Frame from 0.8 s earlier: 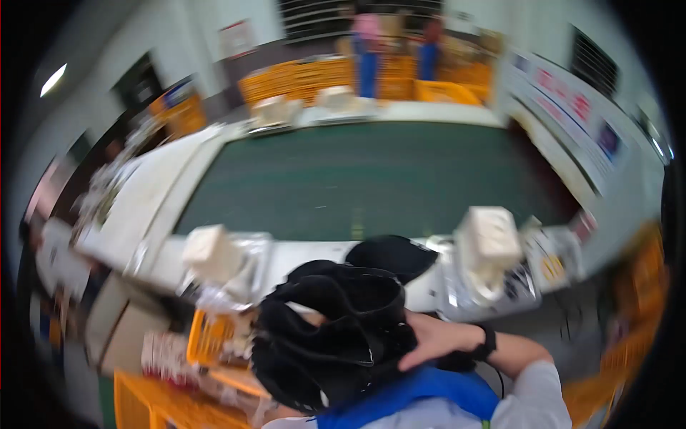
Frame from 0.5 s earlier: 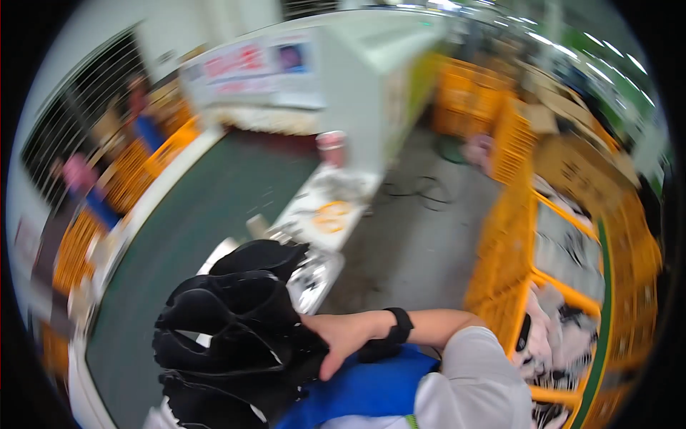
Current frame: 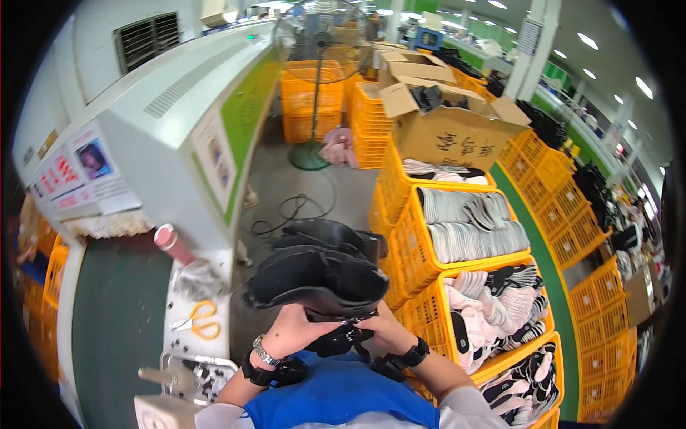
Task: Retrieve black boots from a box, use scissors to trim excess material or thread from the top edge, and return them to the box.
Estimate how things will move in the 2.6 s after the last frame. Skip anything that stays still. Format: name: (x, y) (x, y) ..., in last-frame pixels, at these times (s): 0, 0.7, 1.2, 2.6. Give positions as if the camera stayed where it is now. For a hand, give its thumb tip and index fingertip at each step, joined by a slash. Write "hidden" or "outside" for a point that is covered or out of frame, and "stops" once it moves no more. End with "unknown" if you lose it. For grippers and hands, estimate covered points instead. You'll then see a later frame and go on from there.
bunch of black boot uppers: (316, 277) (494, 118) (522, 61) (438, 100)
left hand: (338, 322)/(328, 298) (352, 175)/(351, 159) (356, 133)/(359, 121) (378, 93)/(384, 91)
right hand: (351, 326)/(343, 300) (485, 132)/(484, 129) (508, 68)/(521, 70) (438, 107)/(452, 111)

